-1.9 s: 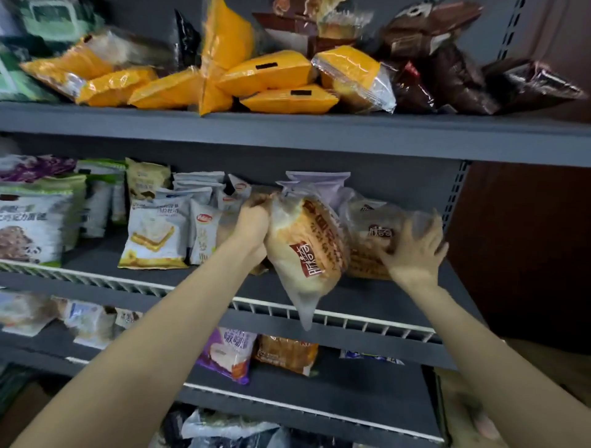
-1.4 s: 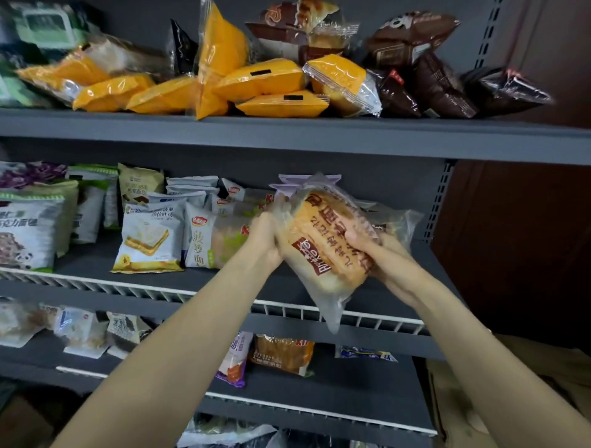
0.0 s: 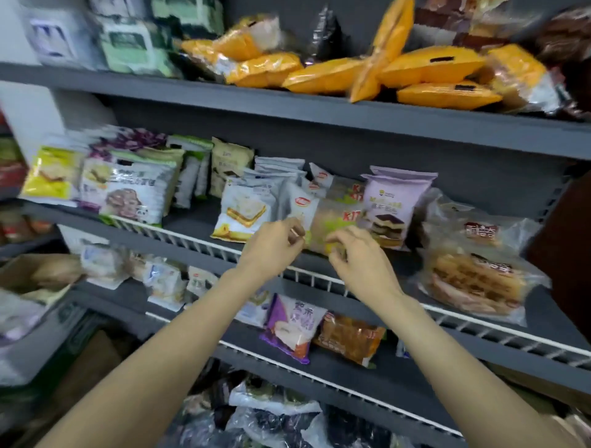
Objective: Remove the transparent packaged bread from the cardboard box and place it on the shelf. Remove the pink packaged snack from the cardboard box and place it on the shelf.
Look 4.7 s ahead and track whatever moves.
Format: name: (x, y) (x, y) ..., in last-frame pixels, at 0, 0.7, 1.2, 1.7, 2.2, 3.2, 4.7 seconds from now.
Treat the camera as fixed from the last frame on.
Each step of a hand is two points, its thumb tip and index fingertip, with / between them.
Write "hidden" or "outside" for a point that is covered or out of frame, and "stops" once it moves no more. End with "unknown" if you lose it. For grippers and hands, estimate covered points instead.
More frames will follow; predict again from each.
pink and blue taro snack pack: hidden outside (0, 341) outside outside outside (308, 199)
pink and blue taro snack pack: hidden outside (32, 318) (26, 312) outside outside (397, 198)
left hand: (301, 237)/(303, 232) outside (6, 319)/outside outside outside outside (328, 206)/(293, 164)
right hand: (334, 248)/(327, 241) outside (22, 325)/(36, 302) (34, 301)/(36, 299) outside outside (399, 196)/(448, 177)

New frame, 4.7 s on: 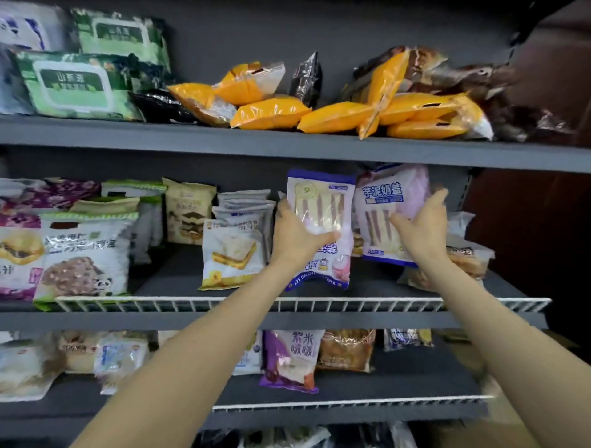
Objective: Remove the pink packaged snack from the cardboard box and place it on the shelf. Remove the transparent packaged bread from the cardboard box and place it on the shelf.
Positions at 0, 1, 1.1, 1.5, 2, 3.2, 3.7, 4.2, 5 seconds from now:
pink and blue taro snack pack: (320, 229) (321, 238) (330, 241) (366, 206) (376, 215) (381, 227) stops
pink and blue taro snack pack: (392, 214) (384, 228) (394, 238) (394, 238) (394, 238) hidden hidden hidden hidden
left hand: (339, 232)/(289, 198) (346, 237)/(301, 218) (354, 245)/(319, 216) (361, 207)/(307, 203) (373, 204)/(360, 195) (233, 255)/(230, 250) outside outside outside
right hand: (392, 212)/(425, 191) (358, 204)/(360, 194) (365, 189)/(365, 185) (398, 227)/(393, 225) (385, 221)/(417, 171) (257, 261)/(249, 252) outside outside outside

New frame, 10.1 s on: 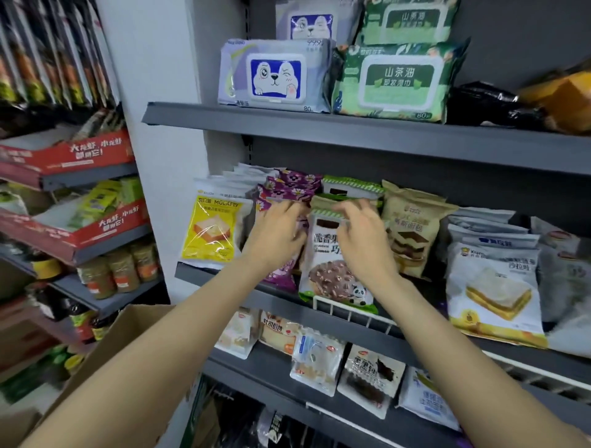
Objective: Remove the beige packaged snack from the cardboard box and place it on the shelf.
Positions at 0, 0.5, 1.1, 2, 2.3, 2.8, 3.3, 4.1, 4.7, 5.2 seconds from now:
beige mousse bread pack: hidden (151, 358) (182, 358) (139, 314) (139, 320) (239, 280) (258, 267) (434, 223) (411, 242) (423, 212)
beige mousse bread pack: hidden (139, 348) (159, 351) (110, 326) (99, 324) (183, 340) (202, 326) (342, 283) (349, 277) (452, 234)
left hand: (303, 226)/(304, 206) (125, 336)/(128, 338) (141, 373)/(144, 342) (119, 296)/(133, 287) (114, 275)/(127, 269) (211, 261)/(221, 226) (243, 232)/(248, 243) (358, 205)/(362, 202) (367, 203)/(368, 207) (354, 238)/(353, 200)
right hand: (347, 222)/(334, 207) (162, 349)/(162, 347) (181, 366)/(178, 347) (135, 313)/(142, 293) (125, 318)/(151, 289) (260, 280)/(213, 271) (269, 229)/(285, 199) (450, 199)/(458, 196) (424, 221)/(470, 190) (458, 222)/(471, 215)

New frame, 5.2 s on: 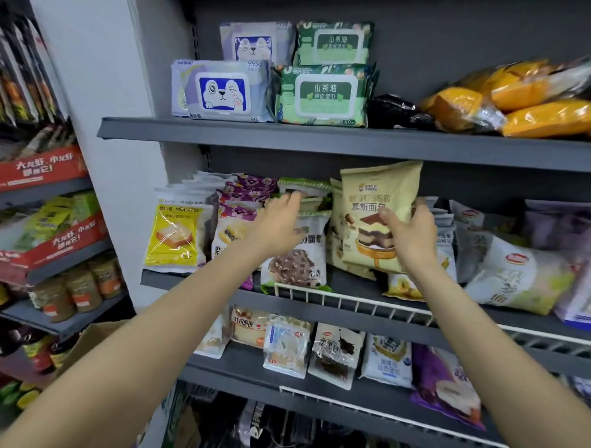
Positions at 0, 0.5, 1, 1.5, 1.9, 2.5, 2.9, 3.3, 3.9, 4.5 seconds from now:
beige mousse bread pack: (379, 217) (359, 243) (372, 237) stops
beige mousse bread pack: hidden hidden hidden hidden (59, 430) (66, 420) (63, 373) (154, 331) (302, 264) (306, 264)
lilac mousse bread pack: outside outside outside outside outside (114, 411) (107, 375) (189, 377) (328, 397) (471, 401)
left hand: (303, 228)/(300, 196) (286, 269)/(304, 219) (241, 270)/(246, 256) (84, 364)/(84, 368) (64, 441)/(64, 442) (72, 410)/(55, 419) (79, 372)/(58, 377) (159, 350)/(136, 332) (217, 278)/(244, 272) (299, 274)/(268, 253)
right hand: (382, 207)/(392, 201) (343, 264)/(367, 216) (284, 272)/(276, 261) (129, 366)/(129, 358) outside/(99, 440) (128, 389)/(115, 388) (67, 345)/(83, 363) (162, 306)/(175, 327) (350, 286)/(349, 287) (456, 314)/(436, 328)

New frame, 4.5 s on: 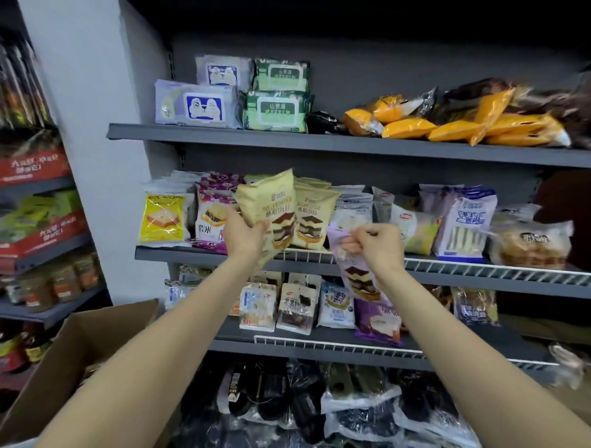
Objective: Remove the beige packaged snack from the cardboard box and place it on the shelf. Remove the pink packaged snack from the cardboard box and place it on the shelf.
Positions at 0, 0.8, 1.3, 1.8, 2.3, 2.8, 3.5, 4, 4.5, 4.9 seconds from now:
beige mousse bread pack: (271, 214) (313, 222) (311, 223) (311, 223) (311, 223) (311, 223) hidden hidden hidden hidden
lilac mousse bread pack: (358, 268) (362, 232) (401, 227) (505, 208) (482, 235) (484, 234) hidden hidden hidden hidden
lilac mousse bread pack: (104, 379) (104, 379) (104, 379) (104, 379) (104, 379) (104, 379) (104, 379) (101, 378) (107, 388) (85, 364)
lilac mousse bread pack: (138, 368) (138, 368) (138, 368) (138, 368) (138, 368) (138, 368) (138, 368) (137, 371) (140, 370) (115, 335)
left hand: (267, 218)/(247, 209) (299, 228)/(288, 219) (398, 214)/(399, 214) (494, 199)/(463, 177) (452, 233)/(440, 239) (379, 243)/(377, 241) (80, 366)/(87, 372) (92, 382)/(75, 390) (113, 387)/(71, 405) (90, 350)/(59, 384)
right hand: (354, 231)/(343, 238) (382, 191)/(377, 201) (420, 193)/(425, 197) (494, 207)/(510, 189) (487, 243)/(482, 210) (398, 248)/(388, 246) (135, 341)/(132, 335) (126, 370)/(143, 362) (132, 377)/(154, 366) (113, 339)/(130, 328)

